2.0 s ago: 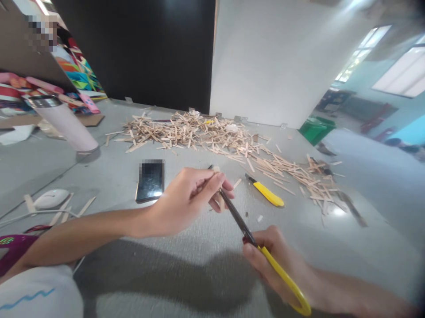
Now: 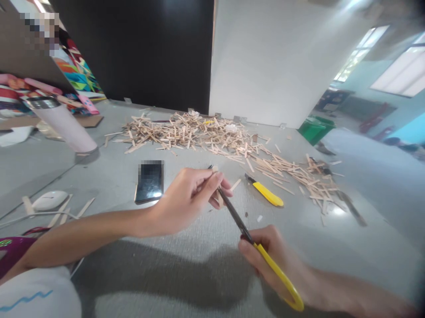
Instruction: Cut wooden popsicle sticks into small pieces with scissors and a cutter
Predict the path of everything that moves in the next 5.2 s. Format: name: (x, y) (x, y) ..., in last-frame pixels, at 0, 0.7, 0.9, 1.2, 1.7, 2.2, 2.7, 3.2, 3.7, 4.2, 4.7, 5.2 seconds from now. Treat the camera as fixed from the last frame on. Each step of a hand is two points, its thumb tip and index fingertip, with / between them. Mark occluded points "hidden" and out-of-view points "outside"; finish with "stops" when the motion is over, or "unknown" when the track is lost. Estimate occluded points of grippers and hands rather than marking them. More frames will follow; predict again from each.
scissors with red and yellow handles: (250, 239) (248, 238) (246, 237) (247, 236) (252, 228) (251, 230) stops
left hand: (229, 173)/(232, 193) (230, 172)/(232, 193) (231, 173)/(232, 193) (230, 173)/(232, 193) (226, 175)/(230, 190) (226, 167)/(232, 186) (228, 172)/(232, 190) (229, 172)/(233, 190) (230, 171)/(233, 189) (230, 172)/(234, 188) (230, 173)/(233, 188) (226, 170)/(233, 184)
right hand: (229, 247)/(258, 266) (227, 243)/(253, 266) (226, 243)/(253, 263) (227, 241)/(254, 259) (238, 231)/(271, 269) (247, 232)/(257, 267) (241, 232)/(258, 266) (239, 232)/(257, 262) (238, 232)/(257, 264) (237, 234)/(257, 265) (234, 233)/(264, 258) (242, 233)/(259, 267)

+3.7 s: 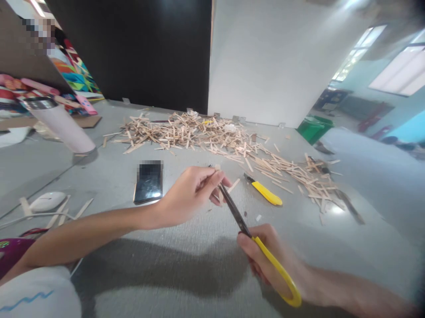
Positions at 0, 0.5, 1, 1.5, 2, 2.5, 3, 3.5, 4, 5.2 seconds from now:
right hand: (237, 232)/(256, 263) (236, 233)/(256, 264) (233, 232)/(263, 257) (241, 233)/(257, 266) (237, 232)/(260, 259) (230, 230)/(256, 257) (229, 239)/(253, 265) (227, 243)/(253, 265) (226, 241)/(254, 262) (253, 233)/(267, 279)

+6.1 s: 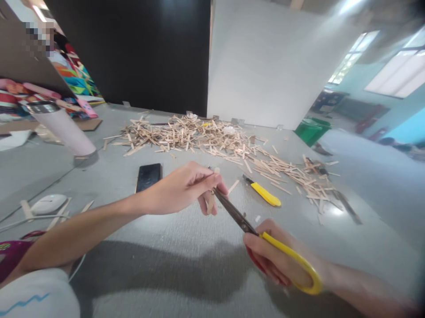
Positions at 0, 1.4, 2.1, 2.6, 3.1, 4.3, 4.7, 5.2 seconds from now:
scissors with red and yellow handles: (252, 231) (254, 227) (254, 228) (254, 228) (247, 232) (248, 230) (252, 220) (250, 202)
wooden popsicle stick: (212, 194) (206, 200) (205, 200) (202, 203) (194, 214) (204, 189) (206, 179) (205, 171)
left hand: (230, 177)/(227, 199) (227, 186)/(221, 206) (228, 184)/(223, 205) (224, 192)/(218, 212) (224, 216)/(191, 223) (221, 176)/(211, 199) (214, 157)/(225, 169) (216, 159)/(224, 174)
right hand: (239, 233)/(269, 272) (255, 229)/(277, 257) (252, 227)/(274, 261) (246, 235)/(275, 260) (240, 240)/(270, 257) (258, 237)/(262, 263) (256, 223)/(262, 260) (238, 208)/(262, 218)

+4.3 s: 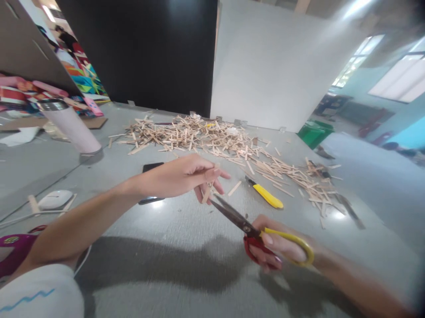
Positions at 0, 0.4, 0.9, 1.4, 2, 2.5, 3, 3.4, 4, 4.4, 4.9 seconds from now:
scissors with red and yellow handles: (252, 231) (257, 221) (253, 203) (276, 182) stops
yellow utility knife: (265, 193) (265, 193) (265, 193) (265, 193) (248, 189) (245, 180) (243, 180) (247, 183) (244, 192) (240, 195) (241, 198)
wooden popsicle stick: (209, 188) (210, 179) (210, 171) (218, 188) (221, 207) (221, 196) (225, 203) (227, 200) (219, 190) (217, 199) (214, 201)
left hand: (226, 176)/(216, 199) (220, 158)/(230, 169) (221, 159)/(228, 174) (229, 197)/(224, 197) (230, 213)/(221, 212) (229, 203)/(223, 200) (233, 221)/(231, 211) (223, 207)/(224, 211) (224, 199)/(224, 199) (221, 195)/(222, 200) (221, 191)/(221, 201)
right hand: (262, 238)/(265, 264) (260, 224)/(265, 261) (240, 208)/(264, 219) (277, 186)/(281, 188) (254, 190)/(245, 188) (236, 193)/(243, 184) (232, 196)/(235, 188) (236, 192)/(242, 187) (233, 205)/(235, 200) (233, 208)/(233, 203) (233, 211)/(232, 206)

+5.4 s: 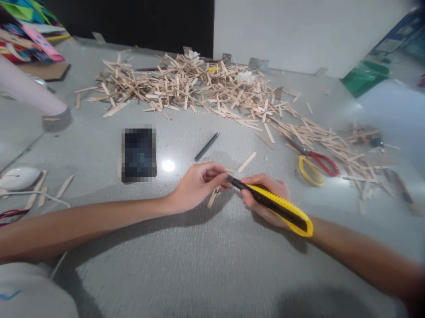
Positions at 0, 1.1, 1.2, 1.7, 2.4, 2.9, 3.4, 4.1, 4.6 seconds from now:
yellow utility knife: (274, 204) (280, 202) (281, 205) (275, 205) (276, 204) (275, 212) (276, 212) (269, 242) (267, 212)
wooden popsicle stick: (215, 193) (229, 195) (230, 196) (224, 201) (223, 203) (223, 203) (225, 204) (225, 202) (229, 185)
left hand: (233, 176)/(229, 179) (230, 178)/(228, 180) (231, 179)/(226, 184) (231, 184)/(224, 192) (232, 188)/(219, 198) (231, 190)/(220, 198) (232, 189)/(220, 197) (231, 186)/(220, 196) (235, 174)/(228, 182)
right hand: (242, 192)/(241, 186) (242, 192)/(243, 194) (243, 194)/(238, 195) (240, 197)/(234, 198) (241, 197)/(235, 197) (240, 200)/(233, 202) (241, 198)/(236, 203) (236, 217)/(226, 215) (238, 194)/(234, 189)

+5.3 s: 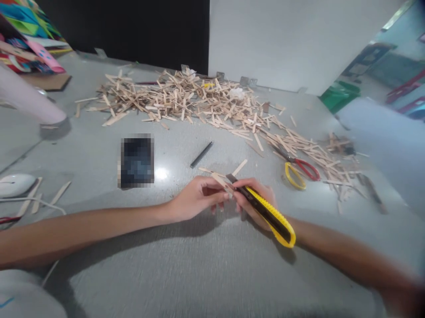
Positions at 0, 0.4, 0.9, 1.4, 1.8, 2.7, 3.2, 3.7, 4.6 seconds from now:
scissors with red and yellow handles: (290, 161) (290, 161) (289, 162) (312, 170) (300, 235) (279, 233) (278, 231) (279, 228) (280, 222)
yellow utility knife: (263, 208) (249, 197) (249, 185) stops
wooden popsicle stick: (222, 184) (213, 170) (227, 157) (244, 148) (232, 135) (237, 161) (234, 171) (235, 173) (243, 173)
left hand: (235, 197)/(233, 200) (230, 183)/(222, 185) (229, 178)/(224, 194) (235, 175)/(234, 184) (226, 158)/(207, 188) (218, 171)/(211, 183) (210, 164)/(203, 179) (211, 165)/(204, 182) (210, 177)/(208, 188)
right hand: (233, 195)/(232, 189) (248, 178)/(238, 168) (285, 174)/(288, 167) (317, 178)/(280, 197) (322, 249)/(282, 272) (292, 275)/(271, 248) (279, 260)/(270, 240) unknown

